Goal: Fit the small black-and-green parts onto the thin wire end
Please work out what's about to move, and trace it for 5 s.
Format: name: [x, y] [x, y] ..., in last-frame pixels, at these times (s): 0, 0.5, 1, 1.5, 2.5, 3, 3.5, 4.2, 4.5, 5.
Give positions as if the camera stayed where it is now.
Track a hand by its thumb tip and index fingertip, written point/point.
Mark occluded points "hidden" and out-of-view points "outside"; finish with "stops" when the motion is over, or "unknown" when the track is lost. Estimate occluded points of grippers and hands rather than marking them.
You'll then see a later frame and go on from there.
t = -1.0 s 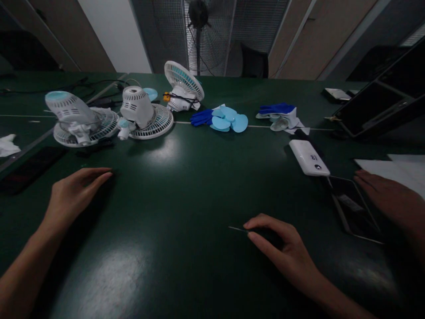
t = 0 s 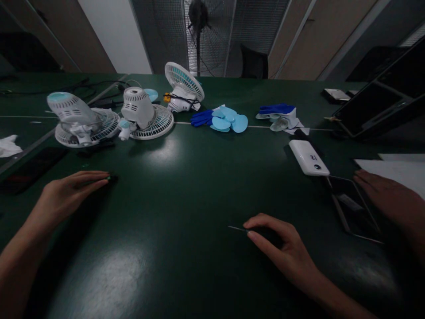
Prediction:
small black-and-green part: [110, 179] [205, 221] [215, 227] [214, 231] [122, 170] [114, 171] stops
left hand: [109, 182]/[110, 177] [203, 224]/[210, 219] [213, 234]/[220, 228] [214, 236]/[222, 230] [120, 176]/[122, 168] [106, 182]/[106, 173] [105, 175]/[104, 166] [113, 174]/[111, 168] [111, 171]/[108, 165] [111, 172]/[111, 164]
right hand: [250, 234]/[244, 228] [247, 239]/[241, 235] stops

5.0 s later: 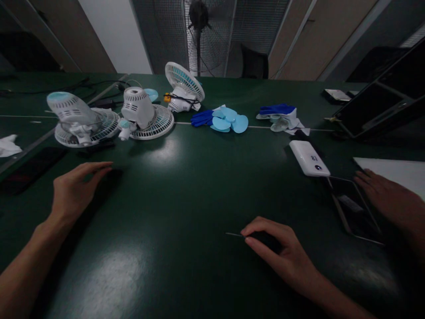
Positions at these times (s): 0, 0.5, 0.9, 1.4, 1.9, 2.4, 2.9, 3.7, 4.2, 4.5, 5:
small black-and-green part: [115, 173] [115, 173] [115, 173] [115, 173] [117, 173] [116, 174] [113, 179] [116, 177] [211, 228] [211, 235] [213, 236]
left hand: [111, 172]/[111, 164] [113, 174]/[115, 167] [116, 175]/[118, 169] [117, 174]/[117, 168] [120, 172]/[117, 170] [118, 174]/[117, 172] [112, 180]/[114, 176] [116, 182]/[115, 175] [206, 236]/[214, 233] [213, 244]/[219, 237] [211, 244]/[218, 235]
right hand: [247, 239]/[242, 237] [247, 239]/[242, 237] [247, 239]/[242, 237] [247, 239]/[242, 237] [247, 239]/[241, 237] [246, 240]/[241, 237] [247, 240]/[241, 237] [247, 241]/[241, 238] [246, 238]/[241, 237] [246, 239]/[241, 238] [243, 246]/[236, 245]

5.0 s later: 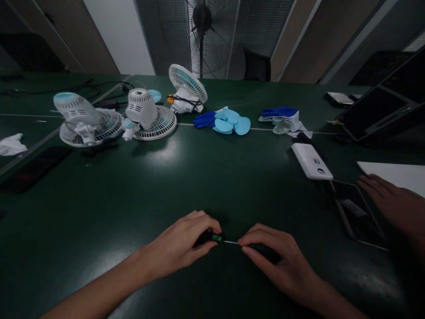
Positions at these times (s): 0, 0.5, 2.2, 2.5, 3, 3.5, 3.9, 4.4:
small black-and-green part: [215, 237] [217, 238] [105, 171] stops
right hand: [245, 249]/[238, 247] [249, 242]/[243, 240] stops

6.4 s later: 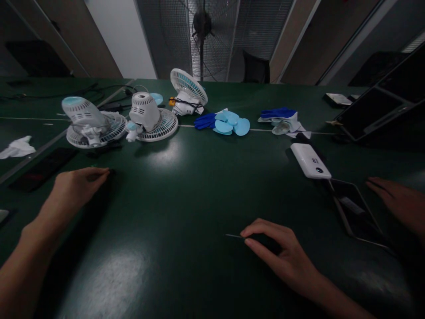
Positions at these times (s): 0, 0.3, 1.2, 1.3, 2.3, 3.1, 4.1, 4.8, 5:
small black-and-green part: [110, 173] [112, 172] [213, 231] [213, 231] [211, 231] [116, 169] [122, 169] [124, 168] [143, 171]
left hand: [110, 179]/[108, 173] [114, 177]/[110, 170] [212, 240]/[221, 228] [212, 240]/[219, 230] [204, 235]/[215, 230] [110, 175]/[106, 171] [121, 172]/[117, 166] [124, 171]/[119, 167] [143, 176]/[140, 170]

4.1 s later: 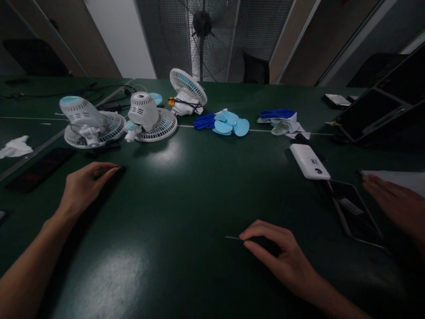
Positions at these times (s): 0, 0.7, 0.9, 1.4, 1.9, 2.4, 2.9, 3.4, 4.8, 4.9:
small black-and-green part: [120, 169] [123, 169] [142, 172] [215, 238] [216, 239] [216, 240] [161, 191] [122, 176] [127, 174] [127, 174]
left hand: [119, 172]/[116, 167] [122, 172]/[117, 167] [141, 177]/[139, 171] [215, 244]/[218, 237] [215, 245]/[219, 237] [213, 249]/[219, 238] [155, 197]/[161, 190] [120, 185]/[118, 172] [128, 176]/[125, 171] [128, 175]/[124, 171]

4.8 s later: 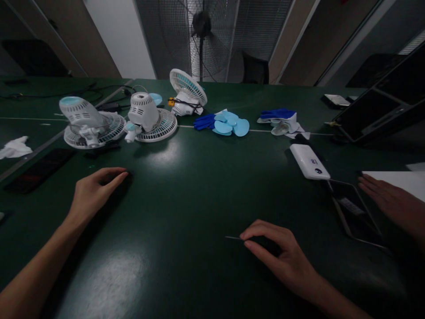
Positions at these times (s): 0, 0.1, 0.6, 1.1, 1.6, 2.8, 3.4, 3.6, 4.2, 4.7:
small black-and-green part: [127, 175] [128, 174] [126, 176] [204, 223] [217, 240] hidden [123, 172] stops
left hand: [129, 176]/[125, 171] [129, 176]/[125, 172] [129, 175]/[125, 174] [206, 226]/[208, 224] [218, 250]/[224, 233] [223, 283]/[234, 277] [124, 179]/[123, 170] [118, 177]/[121, 167] [114, 175]/[110, 170] [119, 174]/[118, 167]

